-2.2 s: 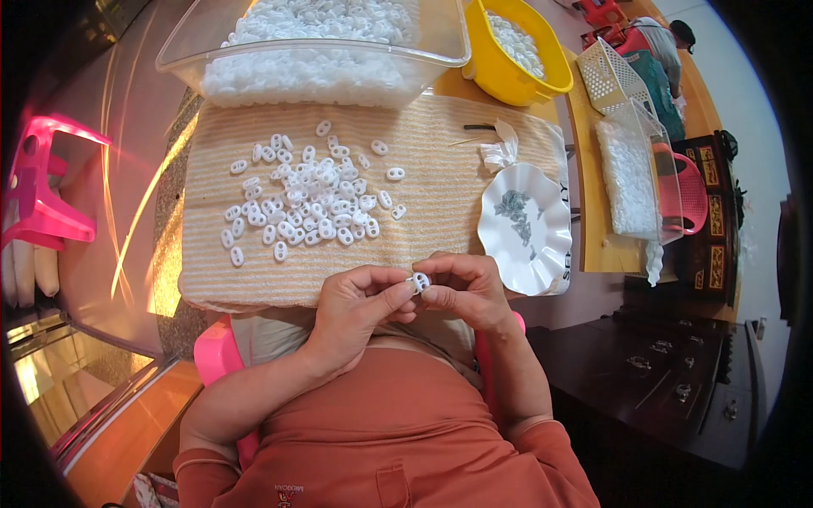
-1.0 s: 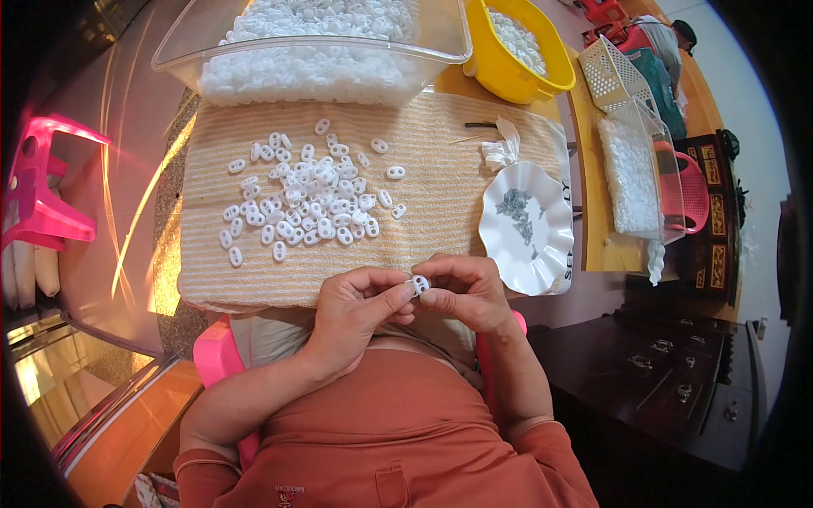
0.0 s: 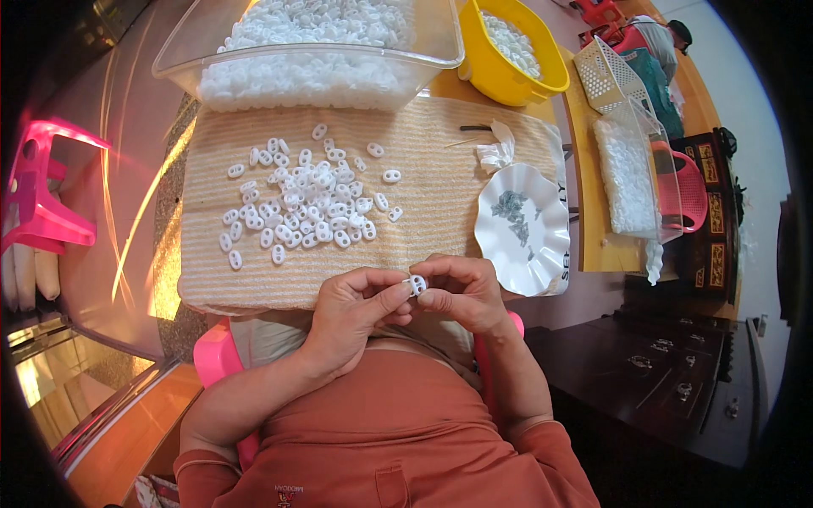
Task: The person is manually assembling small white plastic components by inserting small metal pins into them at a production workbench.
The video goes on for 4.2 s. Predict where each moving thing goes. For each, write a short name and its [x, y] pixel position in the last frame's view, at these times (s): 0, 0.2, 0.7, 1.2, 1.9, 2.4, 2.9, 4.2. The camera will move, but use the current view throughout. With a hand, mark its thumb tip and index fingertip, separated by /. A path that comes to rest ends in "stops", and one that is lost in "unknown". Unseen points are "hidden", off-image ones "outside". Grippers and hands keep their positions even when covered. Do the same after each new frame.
white oval two-hole plastic piece: [417, 284] [417, 286] [419, 289] [417, 293] [415, 297] [415, 286] [438, 262] hidden
left hand: [401, 288]/[404, 278] [401, 288]/[405, 277] [402, 291]/[407, 279] [404, 292]/[399, 291] [402, 297]/[400, 295] [397, 280]/[400, 288] [404, 281]/[407, 286] [409, 290]/[409, 290]
right hand: [422, 298]/[413, 269] [422, 298]/[412, 271] [423, 306]/[415, 276] [419, 311]/[415, 280] [414, 311]/[409, 285] [419, 300]/[414, 274] [443, 271]/[441, 247] [533, 234]/[535, 220]

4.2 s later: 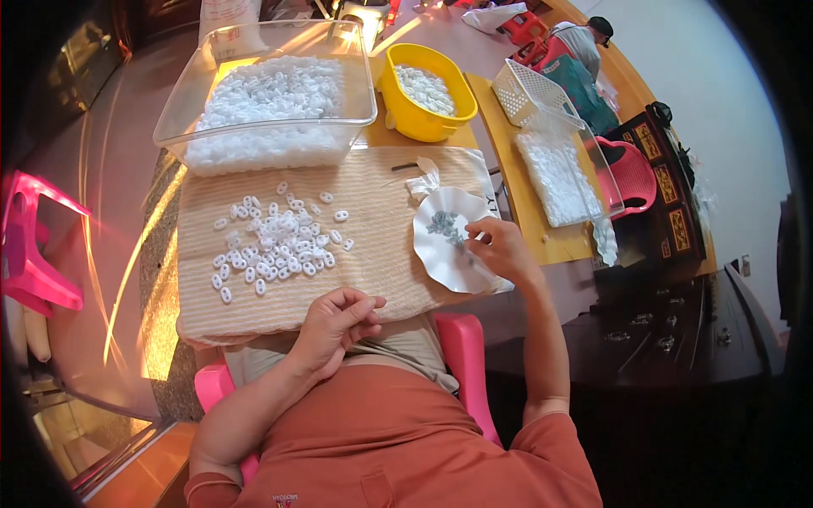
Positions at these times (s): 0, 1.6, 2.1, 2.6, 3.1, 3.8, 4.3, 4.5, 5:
small whitish plastic component: [348, 244] [348, 244] [353, 261] [358, 279] [368, 298] stops
left hand: [367, 302]/[368, 302] [370, 302]/[371, 303] [369, 299]/[371, 300] [354, 287]/[365, 286] [359, 294]/[365, 297] [366, 303]/[363, 302] stops
right hand: [470, 242]/[470, 231] [453, 239]/[456, 234] [355, 249]/[358, 245] [368, 290]/[370, 279] [379, 302]/[377, 291] [451, 246]/[446, 243] [444, 259]/[441, 254] [430, 269]/[428, 262] [383, 295]/[378, 296]

